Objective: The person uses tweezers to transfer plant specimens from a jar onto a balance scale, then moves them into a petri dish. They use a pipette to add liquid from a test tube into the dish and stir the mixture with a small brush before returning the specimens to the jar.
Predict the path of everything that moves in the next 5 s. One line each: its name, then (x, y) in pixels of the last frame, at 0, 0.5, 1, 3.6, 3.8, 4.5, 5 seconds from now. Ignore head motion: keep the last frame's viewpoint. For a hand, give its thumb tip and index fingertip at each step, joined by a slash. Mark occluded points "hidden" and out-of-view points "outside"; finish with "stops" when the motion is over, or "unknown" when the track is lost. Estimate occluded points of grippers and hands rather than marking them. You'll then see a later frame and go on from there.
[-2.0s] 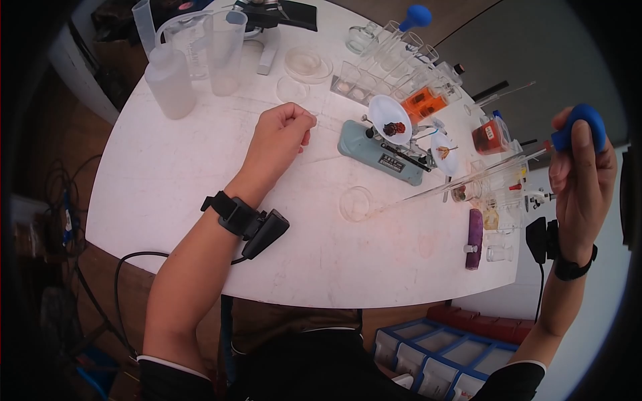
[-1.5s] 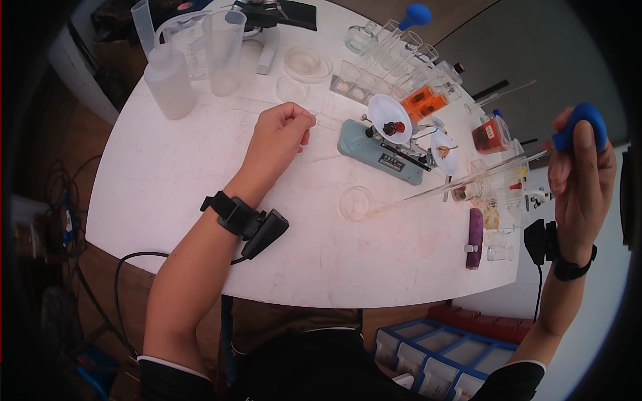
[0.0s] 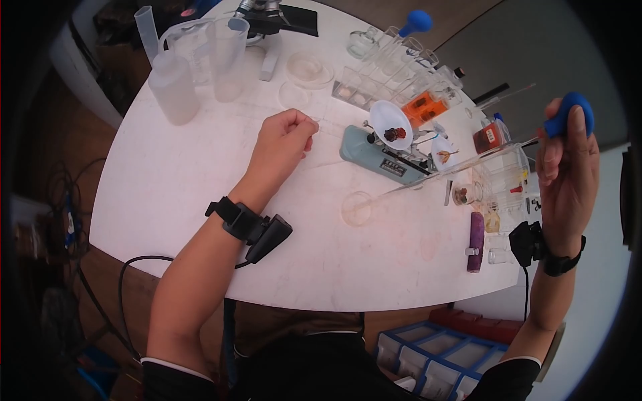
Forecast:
long glass pipette with blue bulb: (481, 160) (502, 160) (542, 204) (549, 95) (558, 95) stops
right hand: (579, 113)/(544, 104) (576, 137)/(549, 132) (601, 220)/(587, 208) (594, 90)/(584, 94) (600, 91)/(590, 94) (598, 86)/(589, 90) (600, 92)/(591, 91)

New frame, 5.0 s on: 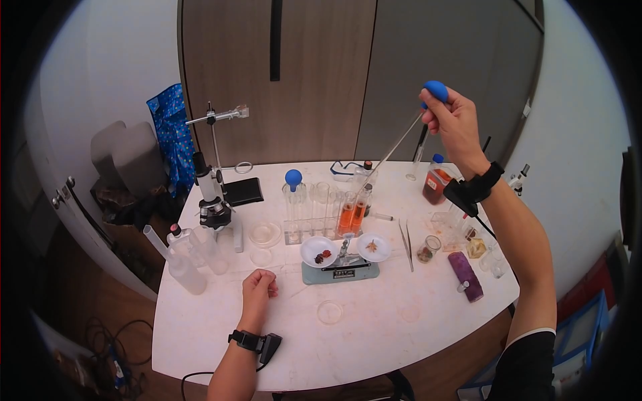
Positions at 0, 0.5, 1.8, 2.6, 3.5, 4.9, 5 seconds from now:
long glass pipette with blue bulb: (395, 146) (401, 150) (440, 161) (473, 233) (439, 158) (386, 145) (383, 145)
right hand: (425, 92)/(422, 101) (436, 95)/(435, 106) (497, 140)/(489, 144) (540, 251)/(533, 247) (507, 139)/(497, 139) (416, 99)/(414, 109) (410, 97)/(410, 108)

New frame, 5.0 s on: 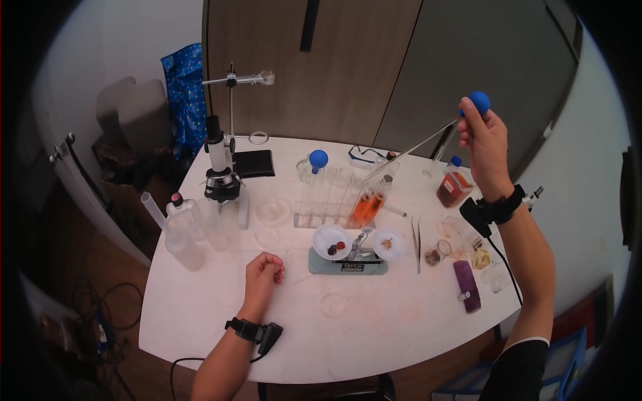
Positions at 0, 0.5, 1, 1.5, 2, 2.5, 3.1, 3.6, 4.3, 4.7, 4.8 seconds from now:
long glass pipette with blue bulb: (423, 142) (397, 144) (382, 155) (376, 162) stops
small clear petri dish: (333, 305) (333, 305) (333, 305) (333, 305) (333, 305) (333, 305) (329, 305) (256, 257) (247, 248) (246, 242) (247, 242)
left hand: (277, 265)/(280, 264) (279, 265)/(282, 264) (277, 258)/(282, 264) (278, 258)/(283, 265) (281, 261)/(284, 267) (336, 312)/(317, 290) (338, 316)/(327, 296) (268, 267)/(249, 248) (254, 258)/(238, 238) (251, 254)/(238, 232) (252, 253)/(240, 232)
right hand: (466, 101)/(461, 111) (422, 94)/(423, 106) (401, 109)/(403, 119) (394, 121)/(395, 127) (463, 184)/(450, 181) (436, 259)/(426, 264) (435, 264)/(427, 268) (437, 262)/(428, 267) (439, 260)/(431, 263) (444, 256)/(435, 259) (444, 256)/(435, 259)

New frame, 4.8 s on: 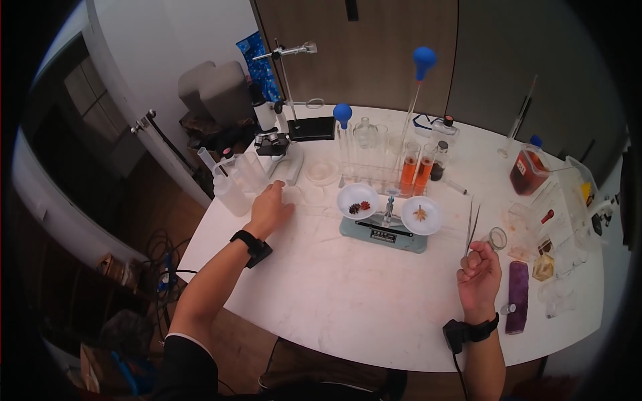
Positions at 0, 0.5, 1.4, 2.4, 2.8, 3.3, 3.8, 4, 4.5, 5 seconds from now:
small open glass specimen jar: (494, 241) (494, 241) (494, 241) (494, 241) (494, 241) (494, 241) (493, 244) (492, 244) (463, 260) (365, 278)
left hand: (289, 206)/(281, 185) (295, 203)/(287, 184) (302, 200)/(292, 182) (313, 202)/(316, 204) (312, 202)/(314, 205) (311, 201)/(314, 206) (311, 203)/(315, 206) (311, 203)/(314, 206) (311, 203)/(314, 206) (310, 213)/(314, 206)
right hand: (488, 245)/(475, 246) (490, 244)/(479, 245) (492, 244)/(479, 244) (533, 243)/(522, 238) (505, 236)/(517, 227) (492, 237)/(513, 224) (486, 244)/(505, 231) (485, 245)/(502, 232) (454, 268)/(472, 248) (356, 292)/(370, 263)

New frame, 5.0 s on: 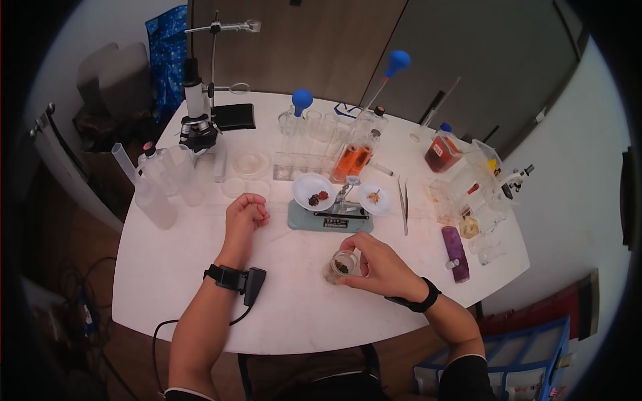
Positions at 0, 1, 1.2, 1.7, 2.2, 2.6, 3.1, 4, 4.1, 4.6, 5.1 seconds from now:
tan dried plant sprig: (373, 197) (373, 197) (373, 197) (374, 197) (388, 178) (383, 196) stops
right hand: (345, 282)/(349, 250) (377, 235)/(382, 213) (395, 194)/(398, 186) (381, 192)/(386, 189) (403, 172)/(405, 172) (394, 188)/(396, 186) (388, 192)/(391, 191) (386, 189)/(391, 188) (384, 190)/(392, 189) (387, 187)/(391, 186) (390, 186)/(394, 186)

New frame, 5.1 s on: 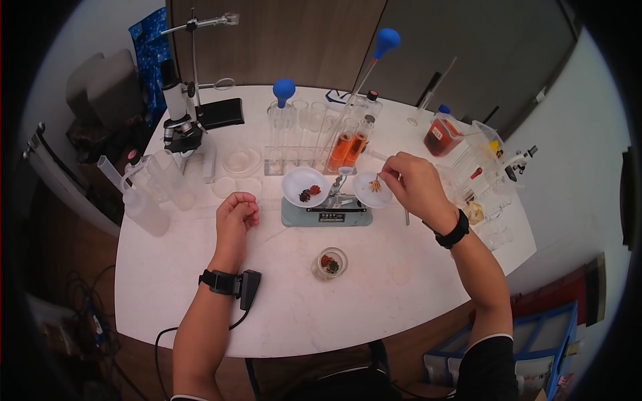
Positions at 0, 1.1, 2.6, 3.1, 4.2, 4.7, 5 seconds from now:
tan dried plant sprig: (375, 184) (377, 183) (337, 259) (329, 267) stops
dark dried plant piece: (305, 194) (305, 194) (305, 194) (305, 194) (303, 191) (301, 180) (312, 181)
left hand: (250, 207)/(253, 200) (249, 206)/(253, 199) (250, 207)/(253, 200) (249, 205)/(253, 199) (313, 200)/(306, 187) (313, 189)/(307, 181) (323, 191)/(321, 180)
right hand: (386, 176)/(391, 176) (387, 173)/(389, 173) (352, 253)/(354, 250) (346, 258)/(351, 254) (415, 223)/(410, 235) stops

